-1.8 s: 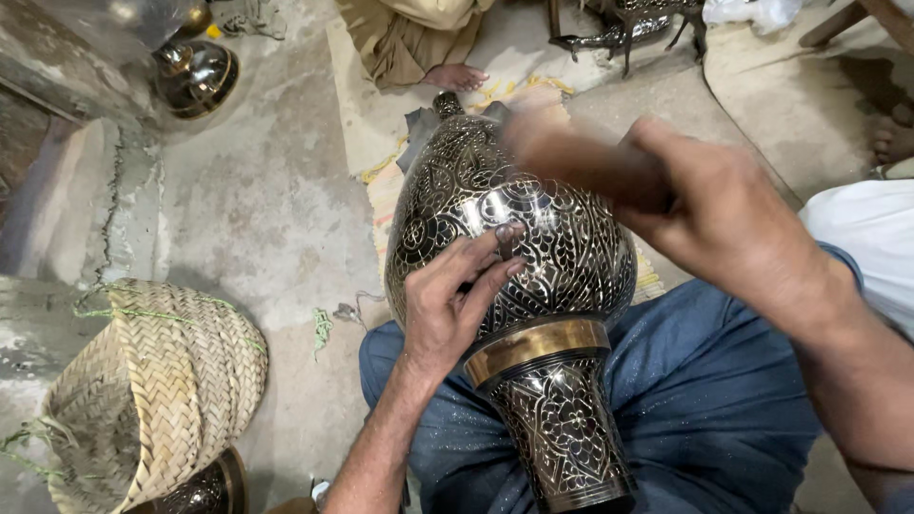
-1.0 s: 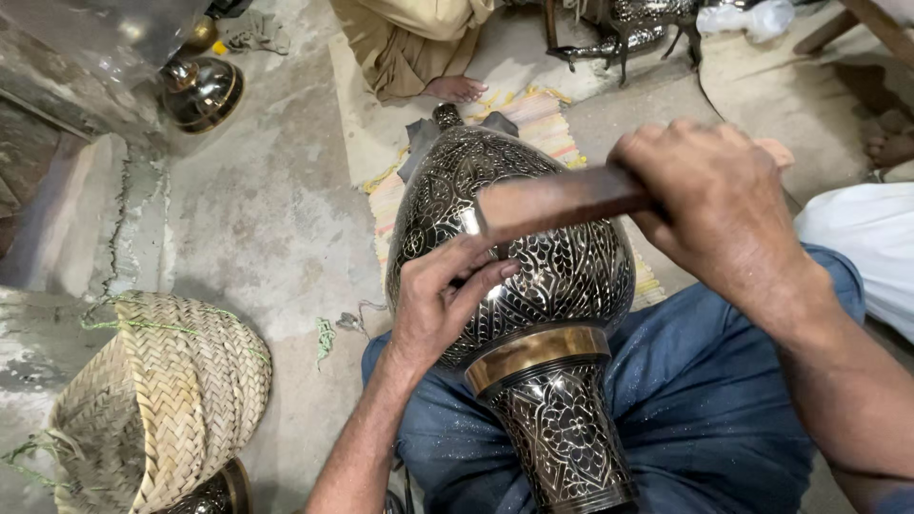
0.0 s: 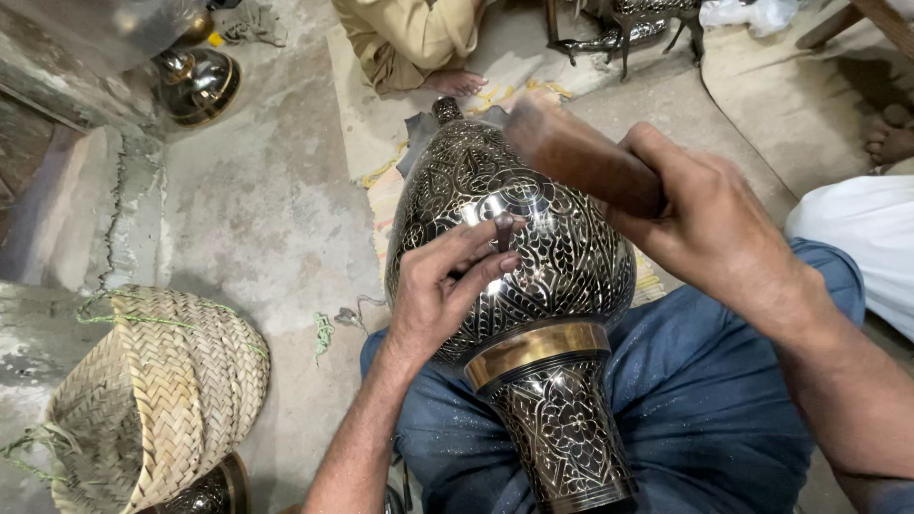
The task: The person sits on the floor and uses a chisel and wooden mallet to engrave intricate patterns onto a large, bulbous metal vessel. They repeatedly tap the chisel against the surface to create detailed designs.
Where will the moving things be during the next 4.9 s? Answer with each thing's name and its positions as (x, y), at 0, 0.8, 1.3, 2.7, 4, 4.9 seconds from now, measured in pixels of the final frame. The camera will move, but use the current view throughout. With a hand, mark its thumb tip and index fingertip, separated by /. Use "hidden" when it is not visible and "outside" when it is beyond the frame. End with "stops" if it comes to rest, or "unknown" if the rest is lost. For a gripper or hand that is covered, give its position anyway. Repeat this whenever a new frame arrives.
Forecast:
left hand: (508, 264)/(506, 228) (508, 260)/(507, 217) (506, 258)/(507, 218) (504, 246)/(503, 205) stops
right hand: (617, 214)/(629, 190) (616, 175)/(633, 152) (610, 202)/(629, 162) (610, 196)/(619, 161) (609, 194)/(627, 173) (616, 197)/(629, 170)

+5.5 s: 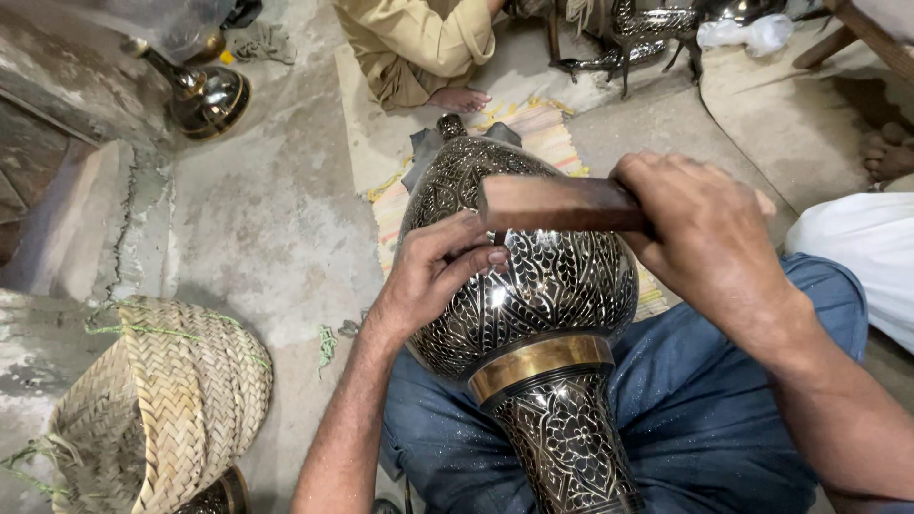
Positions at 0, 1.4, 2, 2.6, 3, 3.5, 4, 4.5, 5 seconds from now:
large black engraved metal vase: (517, 287) (515, 285) (518, 285) (505, 258) stops
wooden stick mallet: (617, 204) (629, 231) (632, 241) (595, 246) (612, 236) (631, 248) (629, 239) (616, 260) (634, 232)
small metal chisel: (498, 238) hidden (369, 324) (493, 346) hidden hidden hidden hidden hidden
left hand: (505, 254)/(508, 236) (413, 283)/(431, 280) (384, 301)/(377, 293) (503, 329)/(488, 322) (494, 337)/(484, 331) (493, 347)/(493, 336) (495, 341)/(480, 330) (498, 344)/(478, 332) (494, 340)/(488, 330)
right hand: (617, 217)/(628, 183) (620, 230)/(603, 241) (621, 244)/(621, 250) (600, 272)/(571, 218) (588, 240)/(548, 219) (586, 262)/(566, 231) (588, 245)/(580, 219) (588, 262)/(582, 229) (596, 251)/(583, 224)

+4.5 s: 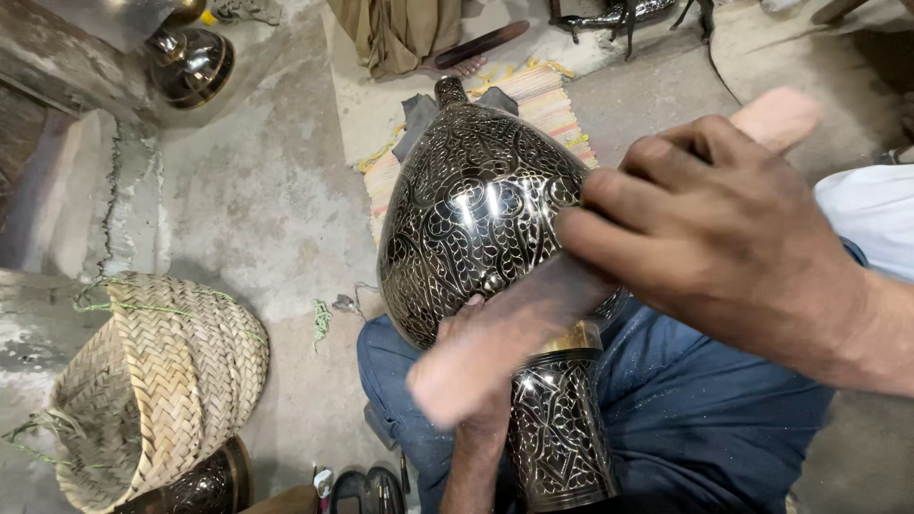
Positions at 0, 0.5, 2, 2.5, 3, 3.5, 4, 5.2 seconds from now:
wooden stick mallet: (621, 250) (643, 219) (630, 191) (620, 199) (619, 220) (612, 196) (579, 203) (604, 199)
left hand: (494, 331)/(474, 319) (491, 326)/(484, 316) (486, 311)/(478, 296) (487, 309)/(482, 299) (488, 311)/(481, 297) (493, 296)/(488, 285) (494, 290)/(480, 278) (491, 290)/(485, 278)
right hand: (591, 251)/(585, 215) (599, 239)/(586, 209) (577, 219)/(570, 175) (580, 225)/(567, 188) (593, 230)/(572, 197) (584, 205)/(570, 172) (567, 219)/(558, 170) (583, 225)/(553, 171)

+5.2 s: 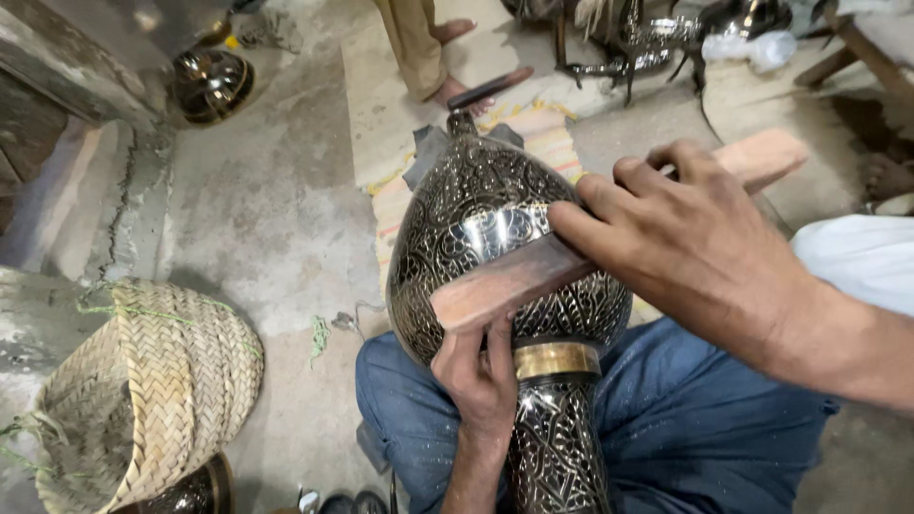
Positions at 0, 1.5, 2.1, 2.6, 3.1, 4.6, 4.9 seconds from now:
wooden stick mallet: (614, 233) (663, 236) (707, 202) (665, 253) (674, 254) (637, 191) (646, 217)
small metal chisel: hidden (535, 276) (542, 268) (534, 278) (551, 271) (528, 248) (526, 259)
left hand: (501, 313)/(496, 301) (535, 293)/(538, 259) (533, 295)/(541, 256) (530, 293)/(543, 258) (524, 298)/(533, 267) (526, 277)/(519, 243) (528, 279)/(521, 245)
right hand: (593, 256)/(569, 205) (667, 240)/(669, 212) (661, 245)/(674, 217) (662, 262)/(676, 228) (663, 279)/(672, 242) (644, 226)/(651, 191) (637, 219)/(646, 199)

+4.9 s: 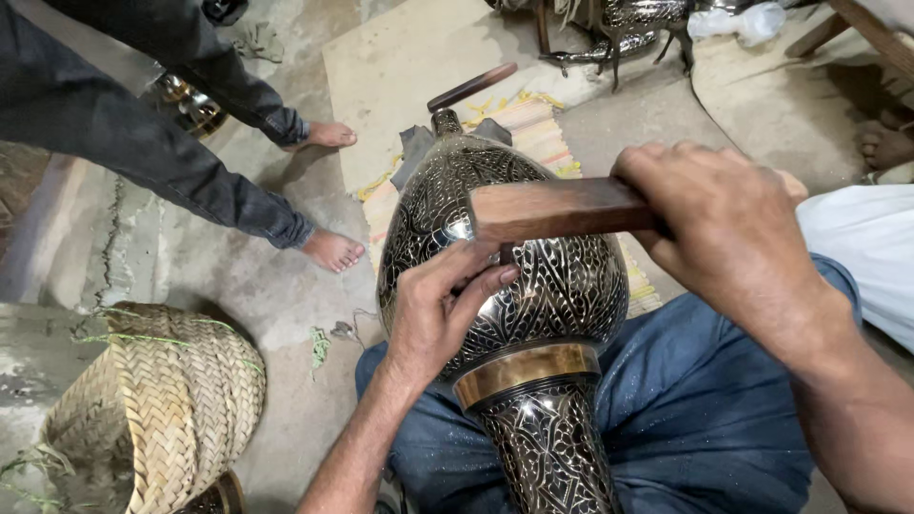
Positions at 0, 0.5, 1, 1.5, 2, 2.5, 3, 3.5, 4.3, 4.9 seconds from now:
wooden stick mallet: (628, 203) (625, 180) (621, 166) (608, 198) (547, 117) (555, 135) (538, 125) (560, 165) (592, 168) (570, 190)
small metal chisel: (507, 254) (510, 245) (509, 237) (494, 245) (459, 242) (462, 242) (465, 238) (474, 248) (494, 273) (494, 272)
left hand: (510, 275)/(501, 241) (510, 272)/(503, 234) (510, 269)/(503, 231) (498, 261)/(492, 235) (479, 262)/(454, 238) (482, 262)/(456, 237) (485, 262)/(461, 234) (487, 264)/(463, 237) (506, 282)/(491, 256) (504, 289)/(491, 256)
right hand: (619, 205)/(627, 183) (621, 209)/(627, 167) (622, 209)/(633, 191) (619, 213)/(620, 182) (557, 144)/(566, 112) (546, 160)/(550, 112) (551, 170)/(549, 131) (564, 185)/(548, 127) (572, 179)/(591, 150) (582, 207)/(581, 162)

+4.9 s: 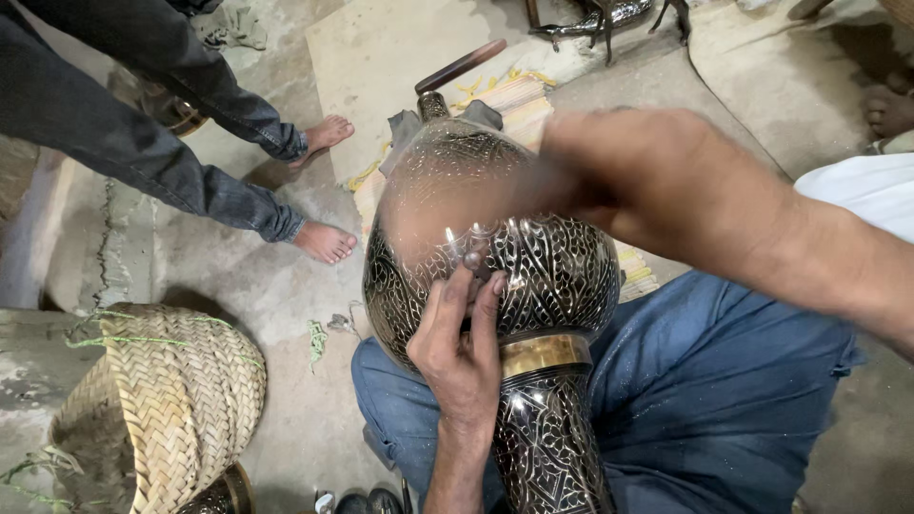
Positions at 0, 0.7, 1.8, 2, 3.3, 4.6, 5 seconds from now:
wooden stick mallet: (550, 183) (630, 115) (585, 223) (598, 208) (594, 239) (633, 196) (657, 208)
small metal chisel: (477, 270) (497, 281) hidden hidden hidden (528, 242) (527, 250)
left hand: (488, 287)/(473, 254) (506, 297)/(496, 264) (489, 310)/(484, 295) (482, 320)/(473, 309) (483, 325)/(476, 312) (522, 274)/(526, 236) (528, 273)/(531, 228)
right hand: (563, 199)/(559, 153) (571, 211)/(570, 190) (588, 231)/(577, 174) (588, 205)/(579, 165) (579, 235)/(571, 204) (637, 217)/(646, 179) (645, 190)/(661, 188)

